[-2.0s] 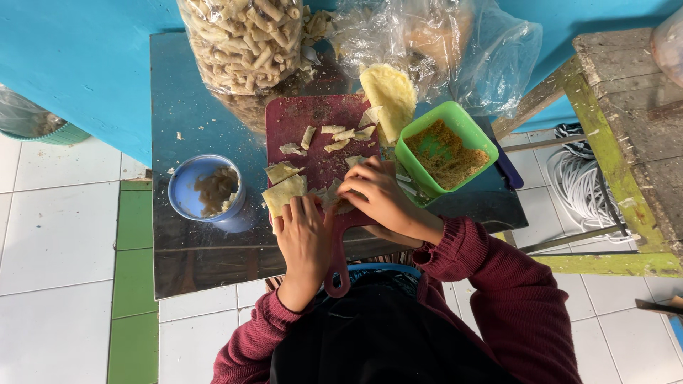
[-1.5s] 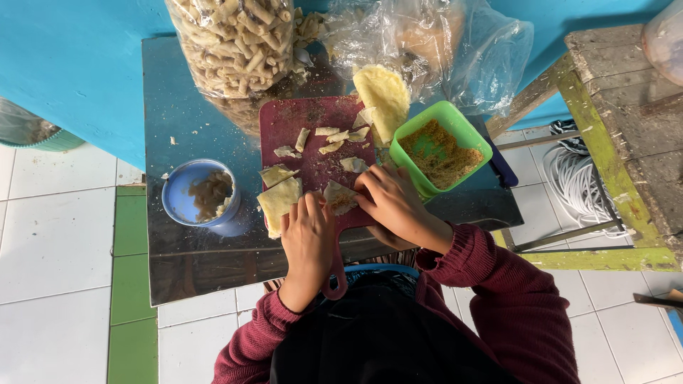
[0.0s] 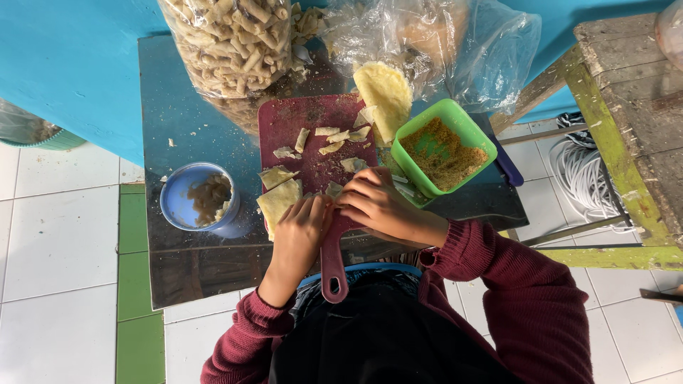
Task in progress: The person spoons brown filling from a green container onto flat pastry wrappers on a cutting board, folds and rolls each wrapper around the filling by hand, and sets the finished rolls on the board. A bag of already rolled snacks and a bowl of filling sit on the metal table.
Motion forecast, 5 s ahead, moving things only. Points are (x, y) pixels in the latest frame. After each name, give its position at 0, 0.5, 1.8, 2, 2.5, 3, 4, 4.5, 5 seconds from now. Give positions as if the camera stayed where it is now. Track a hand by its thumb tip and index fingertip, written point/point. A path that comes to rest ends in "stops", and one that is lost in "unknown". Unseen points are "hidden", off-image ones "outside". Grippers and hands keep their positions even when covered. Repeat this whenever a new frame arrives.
pastry wrapper made into a small roll: (334, 196) (334, 192) (332, 189) (332, 189) (324, 185) (336, 176) (350, 108) stops
pastry wrapper made into a small roll: hidden hidden hidden hidden hidden hidden (309, 206) (344, 202) (344, 198)
white plastic spoon: (399, 185) (399, 185) (399, 185) (399, 185) (399, 185) (399, 185) (399, 185) (369, 169) (368, 170)
left hand: (330, 207)/(326, 203) (330, 201)/(327, 196) (328, 202)/(326, 193) (322, 205)/(325, 188) (290, 202)/(288, 171) (275, 215)/(278, 190) (304, 203)/(291, 188) (332, 211)/(332, 197) (346, 218)/(346, 205)
right hand: (345, 215)/(342, 205) (343, 204)/(343, 198) (338, 199)/(338, 191) (340, 195)/(338, 186) (344, 194)/(330, 178) (340, 177)/(343, 170) (322, 198)/(323, 190) (373, 182)/(375, 175) (371, 180)/(371, 164)

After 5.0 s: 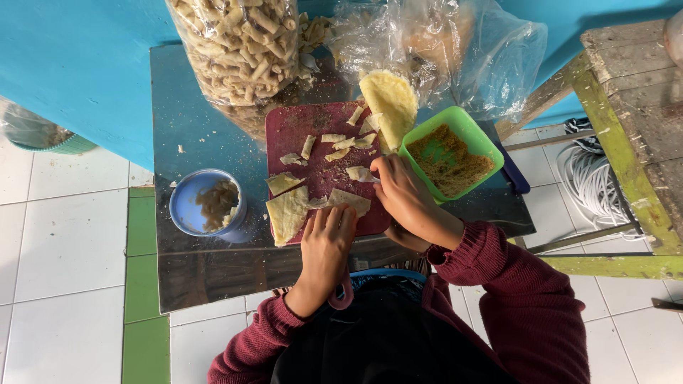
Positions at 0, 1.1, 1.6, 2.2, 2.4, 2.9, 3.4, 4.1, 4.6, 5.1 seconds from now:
white plastic spoon: (374, 178) (352, 189) (353, 188) (352, 191) (353, 189) (353, 191) (353, 185) (381, 189) stops
left hand: (351, 223)/(351, 211) (350, 234)/(355, 215) (351, 234)/(357, 213) (351, 234)/(355, 214) (350, 233)/(356, 214) (350, 233)/(356, 214) (350, 233)/(356, 214) (342, 233)/(347, 212) (324, 224)/(308, 215) (328, 215)/(316, 217)
right hand: (377, 186)/(376, 170) (366, 192)/(355, 185) (366, 195)/(350, 184) (371, 200)/(350, 187) (370, 200)/(350, 185) (369, 200)/(348, 188) (369, 194)/(352, 180) (432, 157)/(427, 146) (433, 171)/(435, 166) (398, 168)/(401, 163)

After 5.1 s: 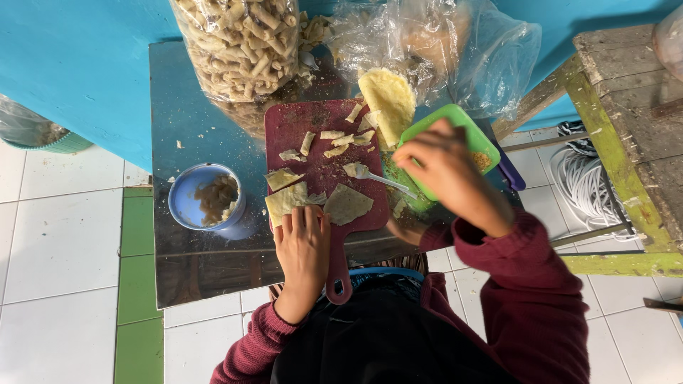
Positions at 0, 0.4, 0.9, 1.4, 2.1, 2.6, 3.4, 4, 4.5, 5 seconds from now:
left hand: (325, 214)/(314, 216) (329, 216)/(321, 214) (341, 211)/(323, 194) (332, 210)/(331, 202) (342, 216)/(342, 207) (340, 217)/(338, 205) (345, 220)/(333, 213) (335, 220)/(339, 209) (336, 207)/(334, 204) (335, 222)/(336, 193)
right hand: (395, 166)/(399, 162) (349, 213)/(341, 204) (353, 208)/(351, 202) (355, 209)/(354, 203) (364, 205)/(366, 198) (358, 216)/(351, 208) (351, 213)/(351, 207) (364, 236)/(350, 211) (354, 215)/(350, 203) (357, 230)/(347, 200)

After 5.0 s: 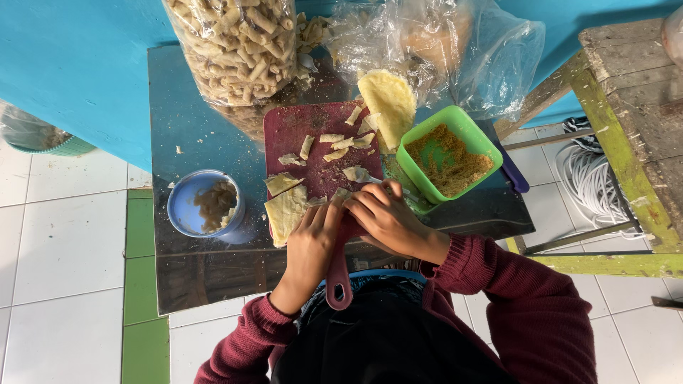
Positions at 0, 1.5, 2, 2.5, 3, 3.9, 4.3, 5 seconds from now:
pastry wrapper made into a small roll: (341, 198) (333, 193) (349, 156) (356, 160) stops
flat pastry wrapper piece: hidden hidden hidden hidden hidden (298, 207) (339, 189) (268, 185)
left hand: (336, 223)/(337, 194) (290, 211)/(290, 186) (303, 214)/(289, 206) (294, 213)/(290, 214) (289, 234)/(283, 225) (288, 207)/(283, 205) (320, 195)/(315, 187) (255, 181)/(254, 178)
right hand: (359, 232)/(348, 201) (351, 201)/(340, 187) (349, 163)/(351, 156) (333, 208)/(314, 202) (329, 213)/(312, 209) (319, 214)/(305, 189) (343, 199)/(336, 179) (311, 236)/(294, 220)

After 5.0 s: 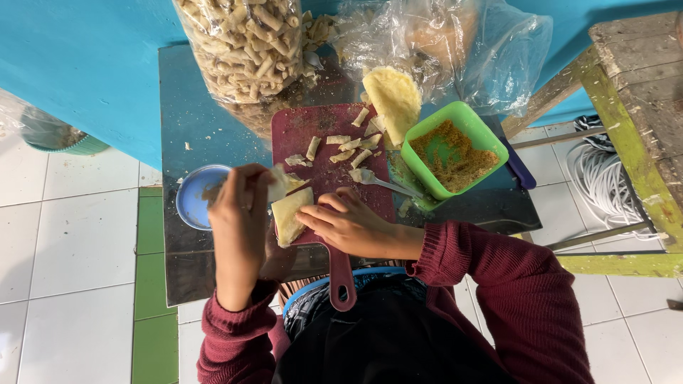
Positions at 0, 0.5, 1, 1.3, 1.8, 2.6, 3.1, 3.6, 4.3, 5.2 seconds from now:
flat pastry wrapper piece: (274, 181) (344, 196) (345, 204) stops
white plastic spoon: (381, 182) (381, 182) (381, 182) (371, 179) (369, 186) (345, 188) (347, 191) (365, 176) hidden (373, 175)
left hand: (262, 177)/(261, 175) (343, 204)/(335, 195) (337, 227)/(343, 210) (329, 232)/(337, 211) (345, 224)/(351, 199) (351, 237)/(352, 215) stops
right hand: (317, 233)/(301, 217) (353, 198)/(350, 189) (369, 219)/(368, 209) (380, 186)/(379, 176) (384, 192)/(382, 181) (362, 201)/(350, 190) (366, 205)/(350, 193) (383, 185)/(378, 176) (345, 198)/(346, 195) (359, 208)/(339, 191)

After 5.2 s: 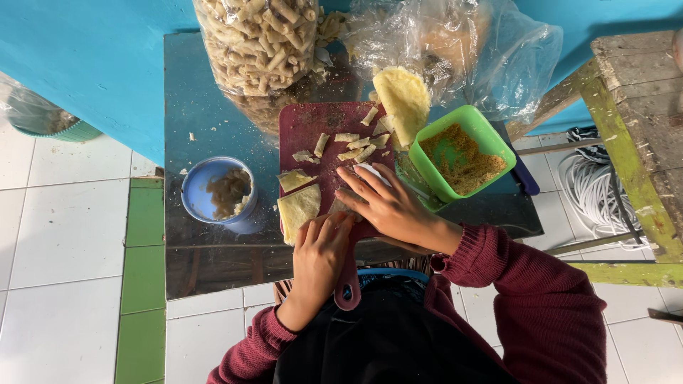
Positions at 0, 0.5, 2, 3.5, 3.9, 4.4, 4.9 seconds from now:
flat pastry wrapper piece: (344, 207) (347, 203) (339, 198) (342, 182) stops
green container of brown filling: (462, 153) (462, 153) (462, 153) (447, 125) (448, 131) (457, 140) (457, 140)
left hand: (347, 237)/(351, 216) (347, 236)/(351, 213) (339, 230)/(344, 207) (323, 195)/(312, 195) (322, 185)/(317, 186) (333, 189)/(321, 174) (337, 189)/(318, 170)
right hand: (359, 208)/(340, 190) (370, 184)/(344, 171) (371, 225)/(366, 197) (449, 147)/(446, 148) (440, 151)/(442, 147) (386, 146)/(388, 143) (338, 174)/(336, 169)

